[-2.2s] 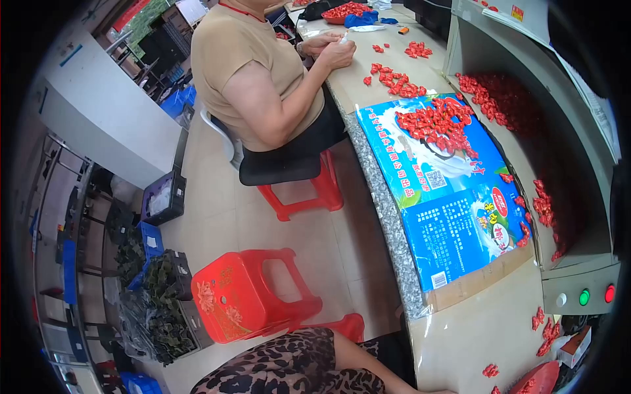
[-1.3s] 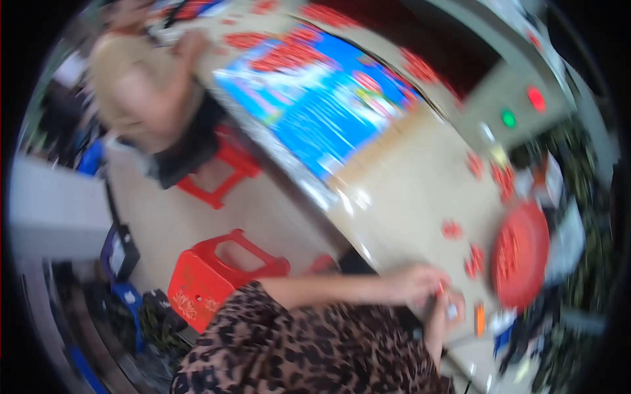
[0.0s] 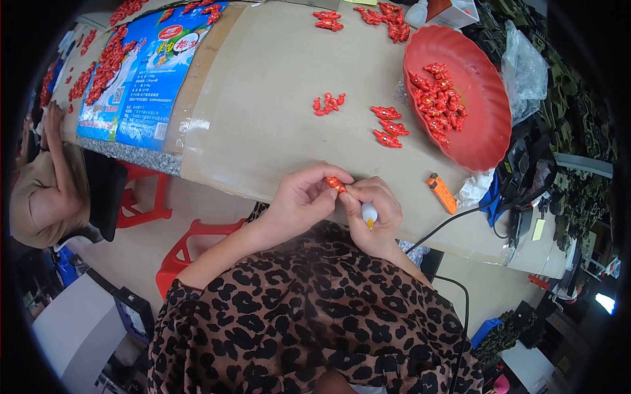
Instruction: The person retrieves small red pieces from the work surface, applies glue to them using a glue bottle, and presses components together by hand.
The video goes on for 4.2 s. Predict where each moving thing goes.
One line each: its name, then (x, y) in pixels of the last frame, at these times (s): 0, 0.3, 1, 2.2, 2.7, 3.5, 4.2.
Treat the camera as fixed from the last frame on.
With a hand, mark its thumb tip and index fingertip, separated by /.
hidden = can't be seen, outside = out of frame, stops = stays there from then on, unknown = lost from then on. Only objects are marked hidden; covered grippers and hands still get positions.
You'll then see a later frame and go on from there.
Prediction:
white glue bottle with yellow nozzle: (369, 214) (368, 213) (365, 219) (372, 209) (375, 209) (380, 202) (377, 208)
left hand: (336, 197)/(350, 184) (336, 196)/(350, 184) (332, 188)/(347, 186) (332, 190)/(351, 178) (336, 190)/(355, 181) (340, 174)/(358, 174) (340, 182)/(357, 178)
right hand: (342, 197)/(351, 193) (342, 197)/(351, 193) (342, 199)/(351, 195) (346, 193)/(353, 191) (348, 193)/(354, 191) stops

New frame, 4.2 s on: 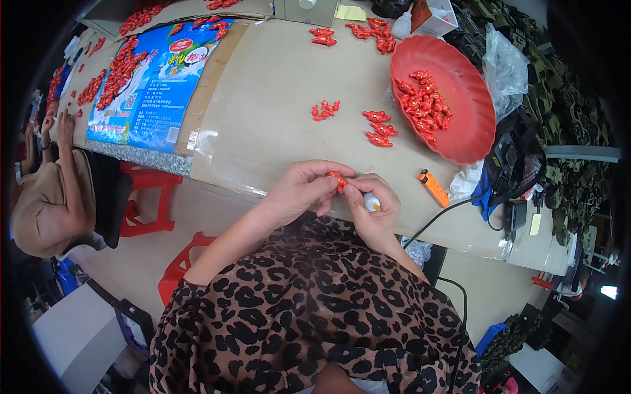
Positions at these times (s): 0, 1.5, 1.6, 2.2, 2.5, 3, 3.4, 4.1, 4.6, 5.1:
white glue bottle with yellow nozzle: (372, 203) (397, 203) (396, 201) (397, 195) (402, 196) (397, 198) (404, 200) (392, 204) (392, 204) (393, 213)
small red toy figure: (338, 181) (386, 152) (386, 150) (376, 147) stops
handful of red toy pieces: hidden (205, 22) (205, 22) (205, 22) (205, 22) (211, 20) (223, 27) (221, 8) outside hidden
left hand: (336, 180)/(352, 177) (391, 160)/(399, 127) (392, 160)/(399, 127) (319, 140)/(321, 124) (220, 50)/(216, 40) (211, 25)/(204, 24) (236, 21)/(224, 27) (227, 38)/(222, 37) outside outside
right hand: (349, 189)/(350, 185) (376, 189)/(379, 184) (377, 189)/(379, 184) (376, 183)/(380, 180) (384, 181)/(389, 180) (379, 181)/(384, 182) (387, 187)/(393, 184) (372, 187)/(378, 185) (374, 190)/(378, 187) (375, 198)/(381, 195)

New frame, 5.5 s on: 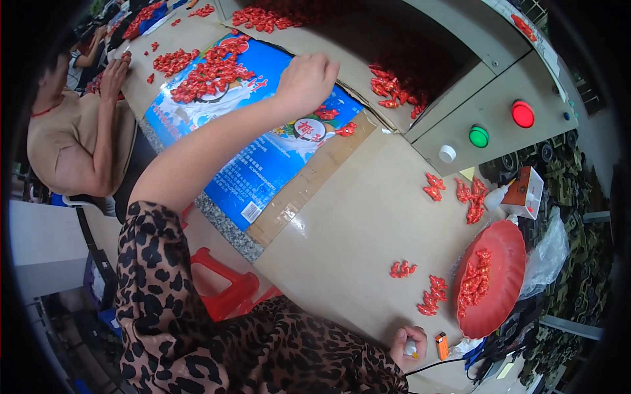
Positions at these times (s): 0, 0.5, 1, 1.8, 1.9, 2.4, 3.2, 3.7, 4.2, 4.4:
white glue bottle with yellow nozzle: (410, 348) (411, 350) (411, 352) (408, 358) (406, 358) (408, 360) (405, 358) (408, 349) (418, 337) (423, 332)
small red toy figure: (388, 103) (388, 103) (388, 103) (388, 103) (388, 103) (388, 103) (388, 103) (396, 118) (393, 325) (396, 324)
handful of red toy pieces: (335, 121) (333, 126) (336, 108) (374, 56) (370, 56) (353, 60) (353, 60) (353, 60) hidden hidden
left hand: (336, 69)/(327, 68) (357, 139)/(351, 125) (340, 117)/(331, 111) (370, 63)/(364, 53) (373, 61)/(370, 51) (414, 98)/(427, 81) (422, 88)/(429, 84) (399, 131)/(394, 126) (387, 319)/(389, 307) (391, 320)/(393, 307)
right hand: (400, 333)/(405, 332) (407, 333)/(415, 327) (402, 336)/(406, 336) (398, 342)/(404, 340) (397, 342)/(403, 341) (397, 344)/(405, 342) (395, 341)/(403, 339) (396, 337)/(409, 333) (419, 338)/(424, 322) (430, 337)/(432, 319)

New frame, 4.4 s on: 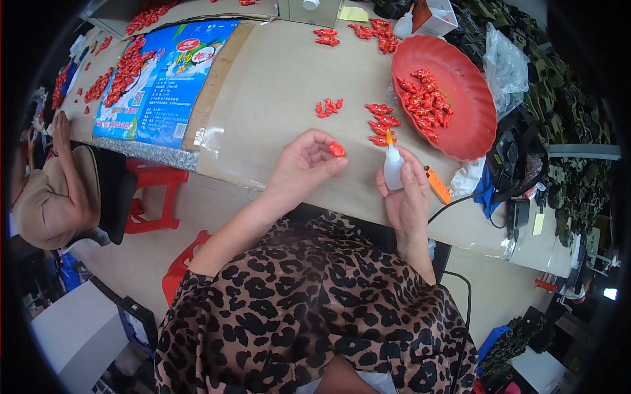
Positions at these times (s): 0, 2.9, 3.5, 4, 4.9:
left hand: (345, 162)/(340, 148) (347, 157)/(338, 142) (345, 156)/(337, 140) (339, 149)/(341, 133) (331, 140)/(347, 151)
right hand: (403, 165)/(397, 149) (380, 173)/(399, 161) (385, 170)/(402, 160) (415, 154)/(409, 146) (388, 165)/(400, 155)

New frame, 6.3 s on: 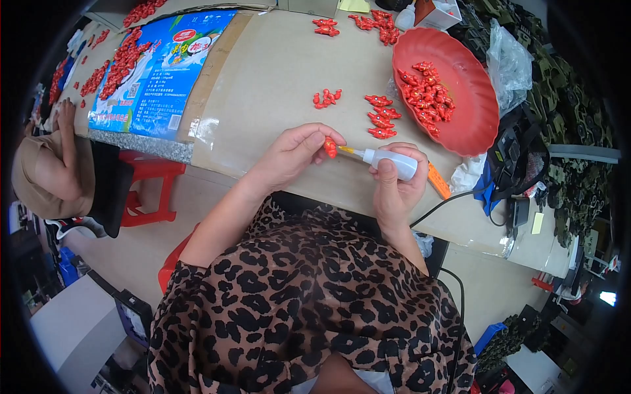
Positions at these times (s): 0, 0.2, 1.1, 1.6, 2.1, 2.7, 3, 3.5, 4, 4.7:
white glue bottle with yellow nozzle: (391, 163) (392, 163) (393, 161) (391, 160) (388, 150) (354, 94) (361, 89) (401, 159) (393, 176) (384, 184)
small red toy figure: (330, 148) (330, 146) (330, 139) (330, 140) (320, 136) (312, 141) (313, 143) (343, 153) (351, 163) (350, 169)
tiny red toy part: (338, 94) (338, 94) (338, 94) (338, 94) (338, 94) (337, 92) (342, 88) (373, 147) (363, 165) (356, 173)
right hand: (384, 162)/(396, 152) (384, 162)/(396, 152) (393, 157)/(400, 148) (389, 155)/(395, 148) (386, 153)/(395, 137) (354, 99)/(353, 89) (355, 99)/(355, 89) (383, 150)/(380, 143) (369, 167)/(368, 165) (359, 174)/(364, 173)

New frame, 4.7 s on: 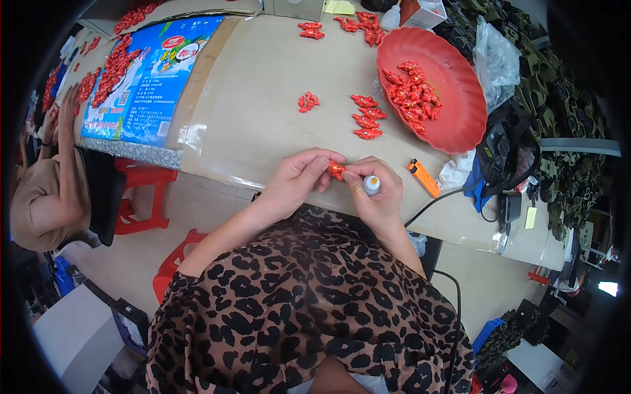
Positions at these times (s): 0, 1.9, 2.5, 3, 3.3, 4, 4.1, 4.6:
left hand: (326, 160)/(344, 163) (330, 173)/(344, 162) (331, 175)/(343, 164) (338, 174)/(347, 161) (334, 174)/(346, 166) (332, 180)/(343, 173) stops

